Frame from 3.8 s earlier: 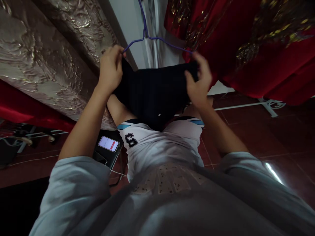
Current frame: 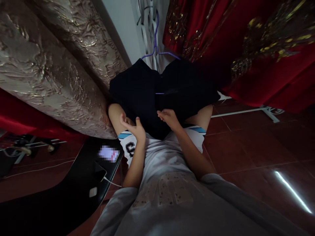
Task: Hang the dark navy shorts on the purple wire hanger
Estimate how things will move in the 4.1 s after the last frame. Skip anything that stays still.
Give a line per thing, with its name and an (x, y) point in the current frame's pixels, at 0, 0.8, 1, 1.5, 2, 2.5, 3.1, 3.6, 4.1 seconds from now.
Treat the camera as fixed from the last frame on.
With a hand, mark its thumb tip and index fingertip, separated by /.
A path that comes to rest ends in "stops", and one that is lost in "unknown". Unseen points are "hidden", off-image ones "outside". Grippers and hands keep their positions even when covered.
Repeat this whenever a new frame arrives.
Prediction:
dark navy shorts: (160, 97) (163, 93) (160, 97) (159, 95) (159, 98) (162, 93) (154, 117) (157, 116) (152, 115)
left hand: (137, 117)/(125, 113) (162, 101)/(163, 96) (159, 76)/(159, 75) (107, 79)/(114, 85) (129, 80)/(118, 68) (115, 87)/(118, 94) (153, 109)/(153, 109) (151, 124)/(143, 128) (131, 123)/(129, 121)
right hand: (157, 111)/(159, 117) (159, 69)/(163, 81) (160, 69)/(164, 81) (156, 104)/(158, 109) (160, 111)/(163, 115) (159, 111)/(161, 114) (148, 126)/(146, 113) (157, 99)/(162, 100) (163, 94)/(159, 89)

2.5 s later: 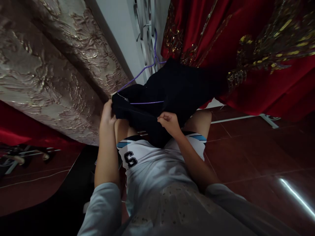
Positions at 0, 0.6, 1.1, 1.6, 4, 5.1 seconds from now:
dark navy shorts: (161, 102) (153, 125) (157, 125) (152, 123) (163, 107) (161, 129)
purple wire hanger: (154, 66) (154, 66) (154, 66) (154, 66) (158, 68) (138, 89)
left hand: (115, 96)/(117, 103) (152, 117)/(152, 118) (150, 132)/(142, 136) (130, 131)/(128, 129) (133, 83)/(133, 84) (147, 92)/(156, 90)
right hand: (158, 119)/(160, 123) (147, 135)/(145, 121) (157, 108)/(162, 109) (162, 102)/(158, 97) unknown

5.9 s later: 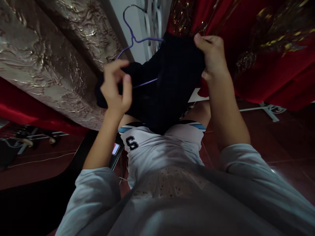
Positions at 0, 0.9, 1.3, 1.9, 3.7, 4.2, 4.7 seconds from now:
dark navy shorts: (162, 85) (163, 104) (163, 101) (162, 93) (182, 68) (167, 77) (164, 96)
purple wire hanger: (134, 43) (159, 73) (160, 65) (160, 65) hidden (148, 29) (152, 48)
left hand: (129, 79)/(130, 69) (153, 110)/(157, 109) (152, 110)/(157, 110) (153, 108)/(158, 109) (188, 112)/(188, 96) (165, 100)/(159, 85) (152, 109)/(150, 102)
right hand: (192, 36)/(194, 50) (221, 75)/(213, 83) (230, 73)/(221, 78) (228, 51)/(215, 63) unknown

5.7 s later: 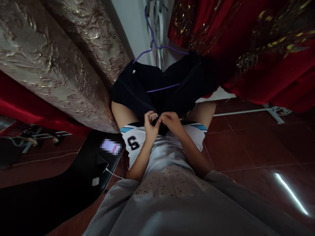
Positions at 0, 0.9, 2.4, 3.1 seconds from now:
dark navy shorts: (162, 92) (163, 93) (178, 92) (163, 111)
left hand: (161, 118)/(154, 113) (158, 64)/(150, 59) (166, 99)/(170, 98) (154, 114)/(153, 120)
right hand: (162, 118)/(161, 123) (169, 59)/(166, 72) (161, 101)/(156, 102) (162, 92)/(156, 83)

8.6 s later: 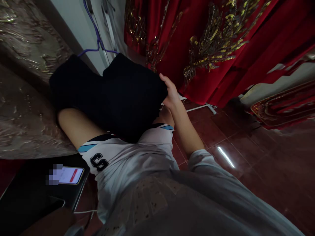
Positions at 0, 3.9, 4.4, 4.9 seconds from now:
dark navy shorts: (112, 97) (112, 94) (115, 97) (125, 97)
right hand: (161, 73)/(156, 79) (161, 70)/(156, 80) (162, 71)/(155, 78) (164, 64)/(161, 67)

